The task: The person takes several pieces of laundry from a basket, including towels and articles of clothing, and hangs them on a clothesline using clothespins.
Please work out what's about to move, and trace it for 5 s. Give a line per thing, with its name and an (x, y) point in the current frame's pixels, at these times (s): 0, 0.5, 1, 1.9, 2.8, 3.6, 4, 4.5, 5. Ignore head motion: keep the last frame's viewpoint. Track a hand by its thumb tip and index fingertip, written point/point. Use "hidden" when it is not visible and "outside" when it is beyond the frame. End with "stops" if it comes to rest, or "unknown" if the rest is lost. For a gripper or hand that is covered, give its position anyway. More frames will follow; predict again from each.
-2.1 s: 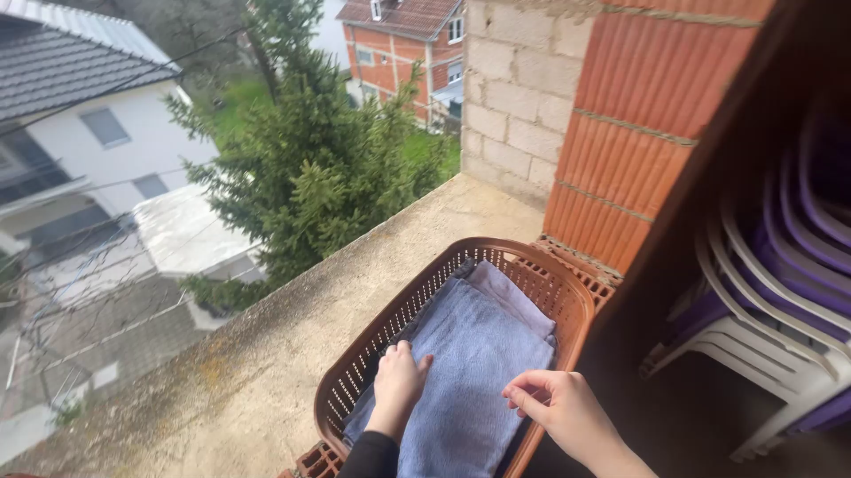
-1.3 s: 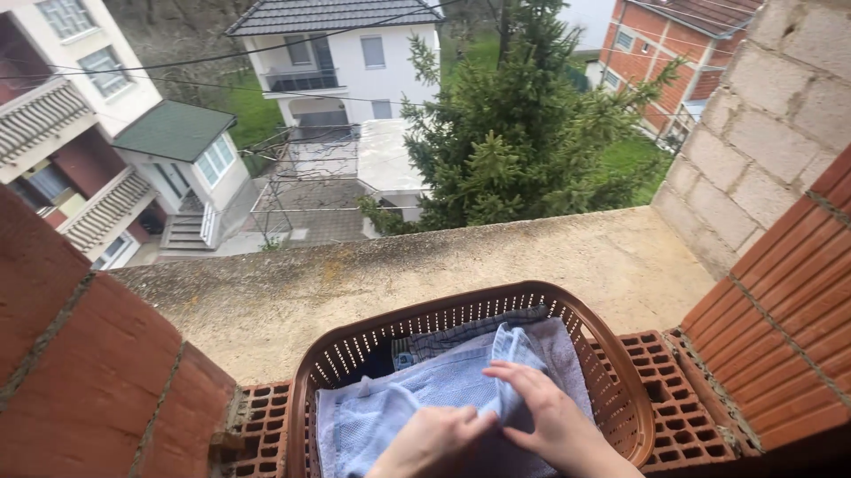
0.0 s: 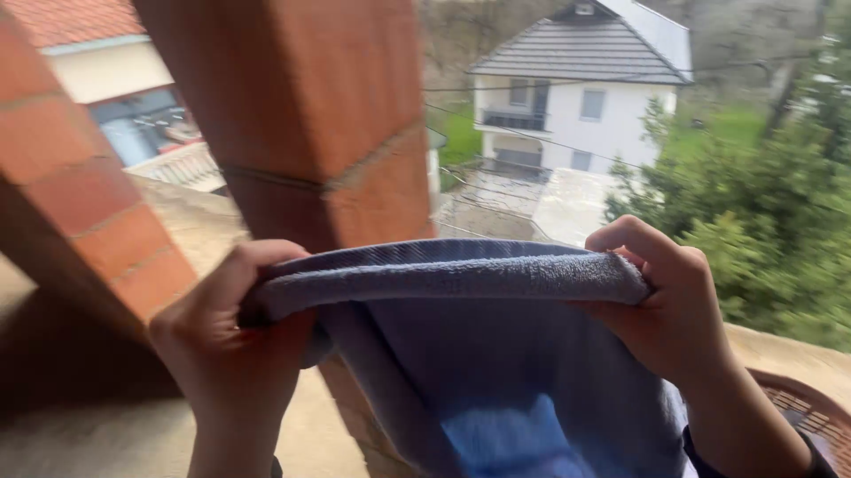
blue towel: (485, 345) (43, 468) outside outside outside outside outside outside outside
left hand: (294, 286)/(309, 271) outside outside outside outside outside outside outside outside
right hand: (562, 297)/(592, 269) (114, 400)/(133, 389) outside outside outside outside outside outside outside

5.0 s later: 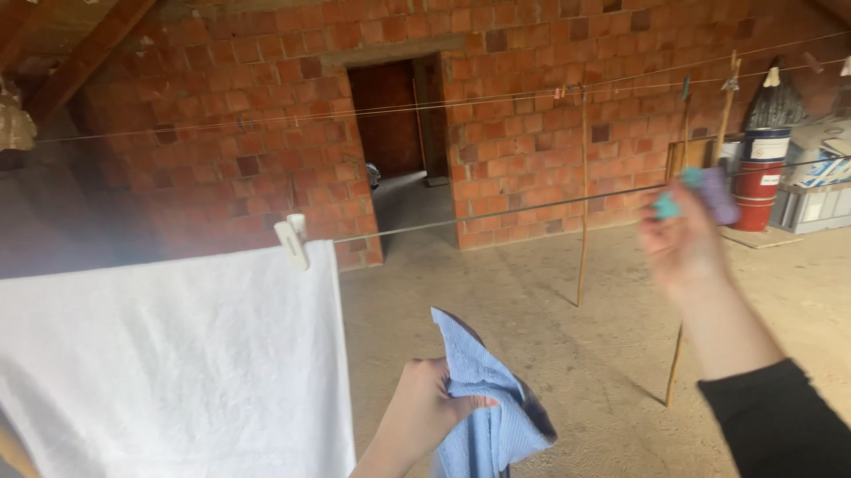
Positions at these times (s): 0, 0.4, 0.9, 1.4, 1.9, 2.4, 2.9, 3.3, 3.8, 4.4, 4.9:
blue towel: (489, 412) (560, 362) (592, 354) (551, 350) (545, 284) (540, 350) (574, 342) (583, 381) (549, 374) (538, 317) (535, 322)
turquoise clothespin: (675, 197) outside stops
purple clothespin: (717, 197) outside stops
left hand: (497, 403)/(466, 399) (583, 345)/(561, 332) (573, 319)/(557, 282) (379, 244)/(360, 251) (355, 164)/(343, 149) (373, 284)/(369, 264) (351, 203)/(349, 213) (388, 258)/(388, 262) (368, 262)/(364, 272) (373, 288)/(378, 289) (365, 279)/(357, 293)
right hand: (670, 182)/(672, 186) (663, 227)/(583, 246) (648, 206)/(643, 192) (710, 149)/(704, 141) (653, 115)/(670, 103) (738, 233)/(723, 230) (766, 154)/(775, 159) (673, 188)/(674, 194) (710, 214)/(712, 217) (691, 236)/(679, 239) (710, 230)/(692, 222)

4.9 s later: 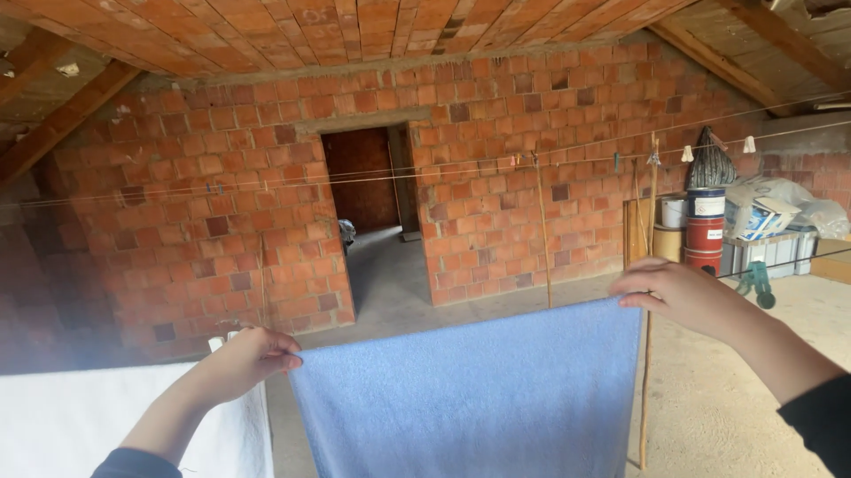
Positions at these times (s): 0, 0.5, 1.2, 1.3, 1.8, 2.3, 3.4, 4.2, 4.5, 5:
blue towel: (472, 398) (482, 418) (487, 424) (462, 428) (433, 438) (477, 394) (468, 395) (459, 429) (515, 399) hidden
turquoise clothespin: (682, 313) (682, 313) (431, 360) (343, 347) (286, 368) (288, 347) (288, 347) (288, 347) (288, 347) hidden
purple clothespin: (716, 294) (716, 294) (716, 294) (716, 294) (716, 294) (716, 294) (730, 321) (632, 308) (629, 292) hidden
left hand: (301, 360)/(292, 376) (299, 367)/(291, 381) (308, 366)/(308, 361) (311, 368)/(312, 357) (302, 389)/(299, 369) (353, 325)/(362, 311) (566, 332)/(562, 339) (561, 345)/(564, 311) (457, 442)/(452, 406) outside
right hand: (624, 303)/(610, 294) (706, 306)/(664, 316) (466, 367)/(466, 327) (372, 359)/(372, 312) (299, 389)/(307, 359) (690, 341)/(665, 331) (732, 343)/(692, 328) (619, 338)/(597, 268) (509, 453)/(496, 418) outside

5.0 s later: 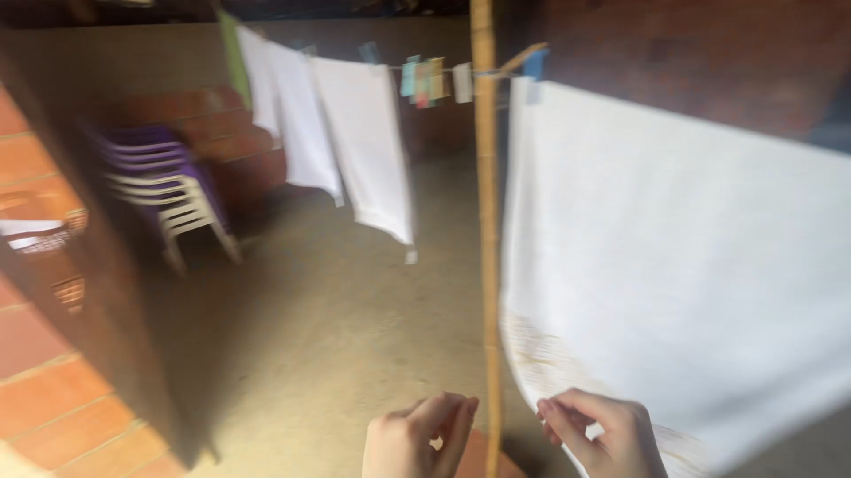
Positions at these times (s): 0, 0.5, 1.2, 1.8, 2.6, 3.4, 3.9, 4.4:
pale lilac towel: (29, 232) (29, 232) (29, 232) (29, 232) (26, 263) outside outside (95, 162)
left hand: (469, 406)/(467, 415) (247, 299)/(236, 322) (142, 192)/(139, 206) (49, 228)/(52, 234) (12, 286)/(9, 292) (1, 214)/outside unknown
right hand: (544, 406)/(546, 429) (314, 292)/(316, 302) (167, 182)/(172, 190) (70, 180)/(81, 187) (12, 209)/(24, 211) outside outside (19, 211)/(22, 212)

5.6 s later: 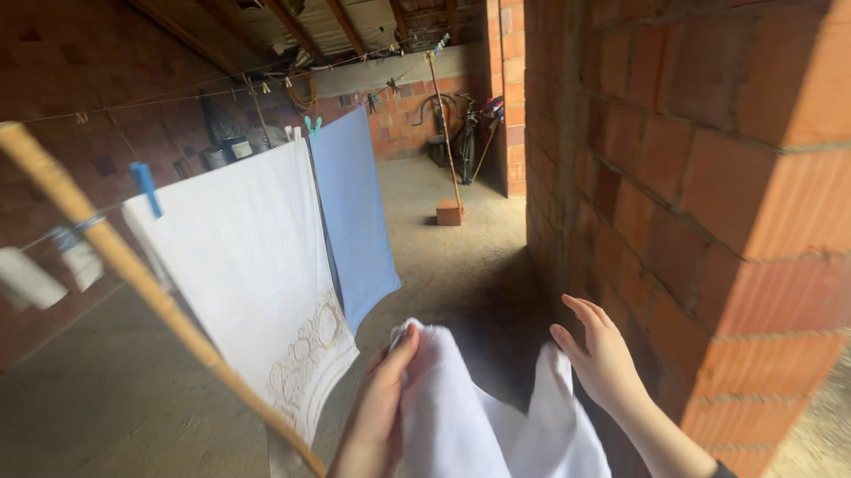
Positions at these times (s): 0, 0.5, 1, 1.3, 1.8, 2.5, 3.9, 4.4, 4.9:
pale lilac towel: (479, 418) (446, 265) (443, 194) (454, 193) (410, 192) (369, 162) (383, 135) (368, 130) (372, 145)
black clothespin: hidden (373, 101) (373, 101) (373, 101) (373, 101) (381, 98) hidden (407, 81) (407, 81)
left hand: (415, 330)/(423, 341) (431, 234)/(429, 235) (419, 162)/(411, 154) (447, 167)/(438, 166) (404, 164)/(396, 163) (375, 135)/(374, 138) (394, 107)/(383, 110) (349, 106)/(349, 104) (313, 110)/(307, 111)
right hand: (557, 330)/(555, 310) (459, 285)/(458, 258) (442, 170)/(443, 179) (439, 168)/(435, 172) (429, 174)/(433, 167) (373, 98)/(370, 100) (378, 104)/(376, 105) (370, 83)/(371, 80) (358, 91)/(351, 82)

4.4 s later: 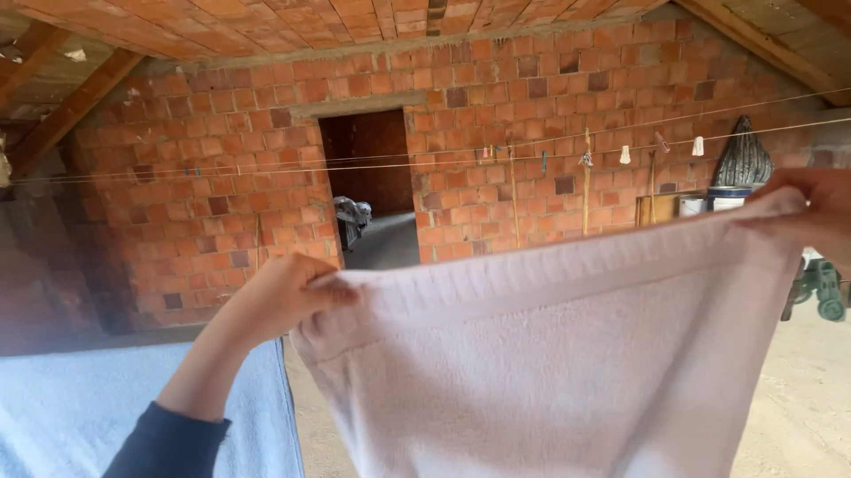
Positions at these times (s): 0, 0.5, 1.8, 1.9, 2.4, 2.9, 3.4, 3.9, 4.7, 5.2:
pale lilac towel: (545, 358) (522, 403) (511, 418) (504, 423) (502, 421) (516, 421) (536, 428) (516, 419) (492, 426) (485, 426)
black clothespin: (795, 289) (795, 289) (795, 289) (795, 289) (795, 289) (795, 289) (795, 289) (795, 289) (795, 289) (822, 352)
left hand: (361, 296)/(308, 301) (357, 261)/(343, 260) (327, 357)/(304, 367) (328, 366)/(303, 378) (320, 356)/(308, 380) (322, 356)/(311, 378) (321, 364)/(310, 382) (308, 369)/(314, 366) (278, 415)/(300, 381) (293, 404)/(297, 395)
right hand: (732, 223)/(744, 216) (642, 238)/(659, 203) (706, 298)/(745, 330) (704, 317)/(746, 340) (716, 349)/(736, 334) (763, 312)/(763, 319) (748, 295)/(773, 291) (745, 301)/(741, 304) (821, 376)/(784, 382) (789, 376)/(763, 363)

